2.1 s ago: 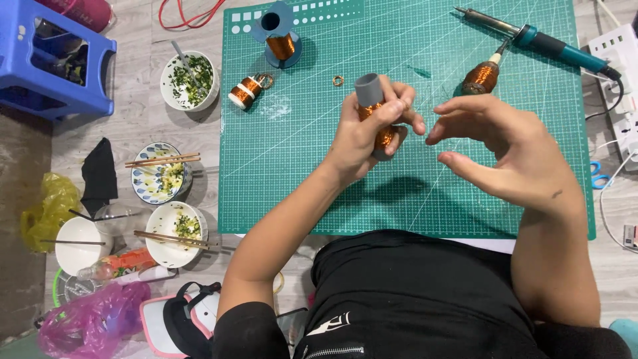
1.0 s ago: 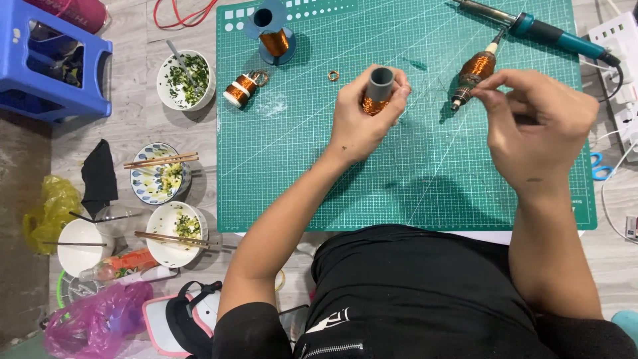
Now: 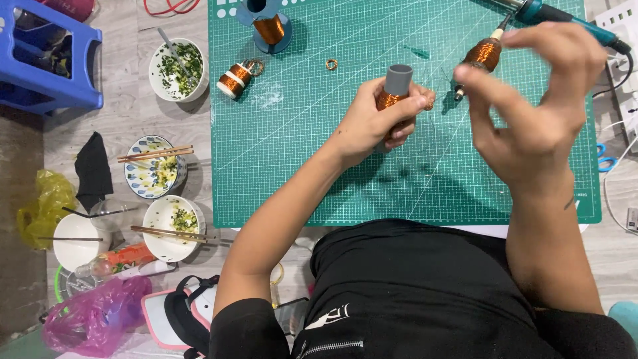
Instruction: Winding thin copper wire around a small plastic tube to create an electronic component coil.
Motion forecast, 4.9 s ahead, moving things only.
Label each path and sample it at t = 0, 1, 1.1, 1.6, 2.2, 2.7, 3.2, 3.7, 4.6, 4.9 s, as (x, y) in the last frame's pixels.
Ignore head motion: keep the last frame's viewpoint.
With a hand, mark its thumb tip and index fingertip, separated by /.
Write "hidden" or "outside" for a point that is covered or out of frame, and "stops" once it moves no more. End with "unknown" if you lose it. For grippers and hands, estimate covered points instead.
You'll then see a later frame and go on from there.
grey plastic tube wound with copper wire: (393, 98) (396, 101) (398, 102) (399, 104) (403, 107) (402, 105) (395, 101) (396, 99) (390, 95) (395, 98)
left hand: (426, 102)/(420, 106) (430, 108)/(426, 120) (432, 111)/(427, 124) (433, 114)/(424, 123) (433, 124)/(426, 127) (432, 121)/(426, 122) (427, 116)/(423, 121) (430, 105)/(430, 108) (424, 96)/(424, 100) (425, 102)/(422, 105)
right hand: (475, 68)/(461, 67) (447, 89)/(451, 95) (445, 90)/(450, 96) (444, 95)/(443, 102) (435, 101)/(436, 106) (428, 105)/(449, 96) (435, 102)/(436, 107) (432, 105)/(443, 100) (445, 90)/(445, 99) (457, 80)/(457, 85)

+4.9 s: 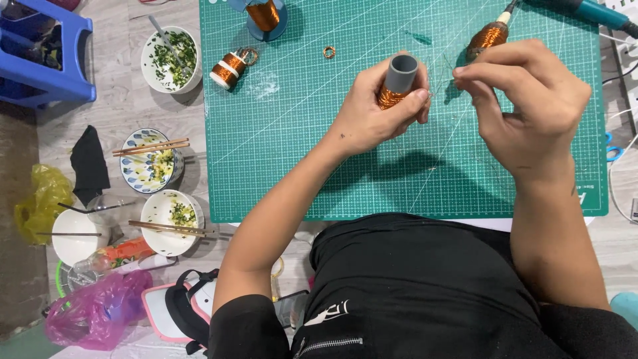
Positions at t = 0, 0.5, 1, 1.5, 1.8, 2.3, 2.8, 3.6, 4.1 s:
grey plastic tube wound with copper wire: (396, 87) (393, 85) (388, 86) (382, 91) (384, 91) (385, 86) stops
left hand: (429, 91)/(425, 95) (425, 88)/(419, 91) (422, 87)/(417, 90) (417, 89)/(413, 92) (420, 91)/(415, 91) (418, 85)/(413, 88) (418, 89)/(415, 88) (423, 93)/(419, 92) (425, 92)/(427, 89)
right hand: (462, 67)/(462, 72) (518, 40)/(492, 53) (514, 63)/(499, 57) (426, 95)/(430, 92) (430, 89)/(435, 98) (449, 82)/(452, 91) (467, 69)/(474, 66) (457, 79)/(448, 84) (451, 79)/(454, 82)

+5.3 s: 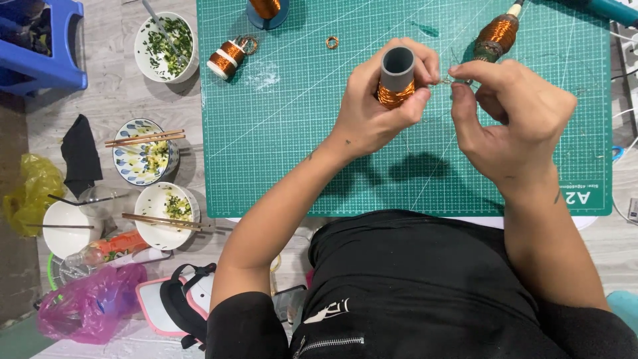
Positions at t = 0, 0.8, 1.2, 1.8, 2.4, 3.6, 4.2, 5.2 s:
grey plastic tube wound with copper wire: (396, 80) (394, 80) (395, 89) (401, 99) (396, 86) (386, 86) (392, 87) (390, 75)
left hand: (430, 90)/(425, 85) (430, 84)/(425, 84) (430, 89)/(426, 87) (438, 103)/(432, 93) (434, 100)/(434, 97) (423, 82)/(420, 77) (432, 82)/(431, 76) (430, 70)/(430, 64)
right hand: (462, 76)/(455, 75) (452, 85)/(452, 86) (450, 92)/(441, 84) (448, 90)/(448, 96) (441, 90)/(454, 80) (423, 93)/(439, 70) (439, 74)/(444, 69) (428, 79)/(439, 57)

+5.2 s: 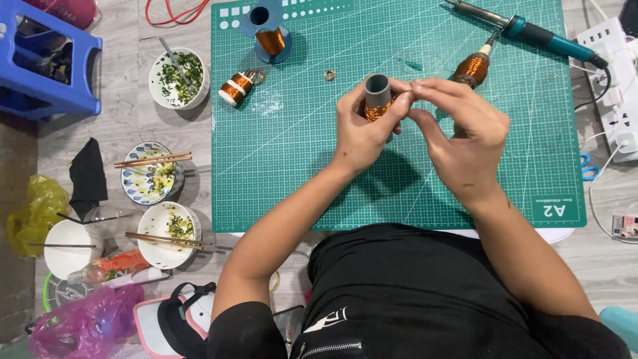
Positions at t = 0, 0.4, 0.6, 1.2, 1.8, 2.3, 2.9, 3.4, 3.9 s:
grey plastic tube wound with copper wire: (378, 102) (380, 105) (381, 109) (378, 112) (366, 104) (377, 111) (382, 122) (384, 126) (380, 115)
left hand: (410, 97)/(411, 93) (412, 102)/(412, 100) (411, 105)/(413, 99) (410, 102)/(409, 105) (401, 97)/(399, 97) (408, 107)/(408, 102) (414, 116)/(410, 111) (418, 119)/(414, 110) (414, 112)/(412, 106)
right hand: (409, 105)/(417, 87) (415, 98)/(420, 94) (420, 98)/(424, 96) (420, 103)/(419, 99) (442, 93)/(440, 88) (429, 95)/(428, 95) (415, 109)/(422, 95) (423, 106)/(423, 105) (424, 107)/(421, 104)

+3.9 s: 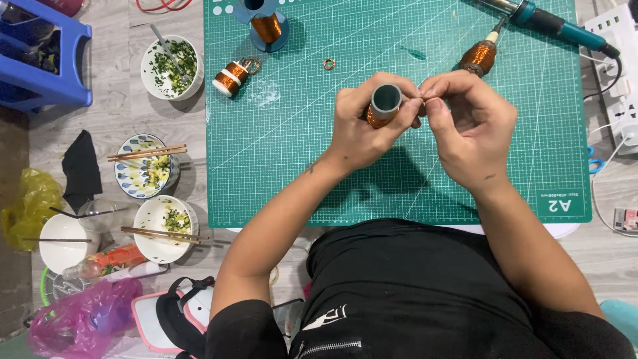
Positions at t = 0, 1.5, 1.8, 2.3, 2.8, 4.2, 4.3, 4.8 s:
right hand: (429, 98)/(427, 95) (422, 99)/(441, 110) (427, 103)/(434, 102) (433, 97)/(436, 97) (433, 94)/(440, 97) (432, 92)/(432, 99) (432, 92)/(432, 100) (434, 90)/(435, 95)

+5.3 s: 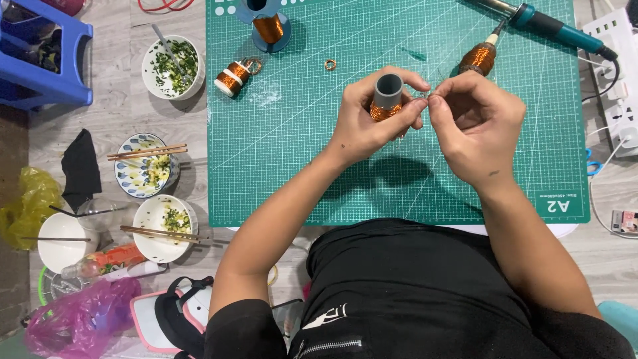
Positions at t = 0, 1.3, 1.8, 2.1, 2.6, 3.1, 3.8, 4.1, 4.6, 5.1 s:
left hand: (427, 106)/(426, 92) (425, 100)/(427, 94) (427, 97)/(428, 92) (428, 102)/(425, 96) (424, 99)/(430, 94) (422, 96)/(426, 95) (421, 97)/(426, 93) (417, 87)/(418, 86) (419, 88)/(420, 90) (421, 92)/(424, 91)

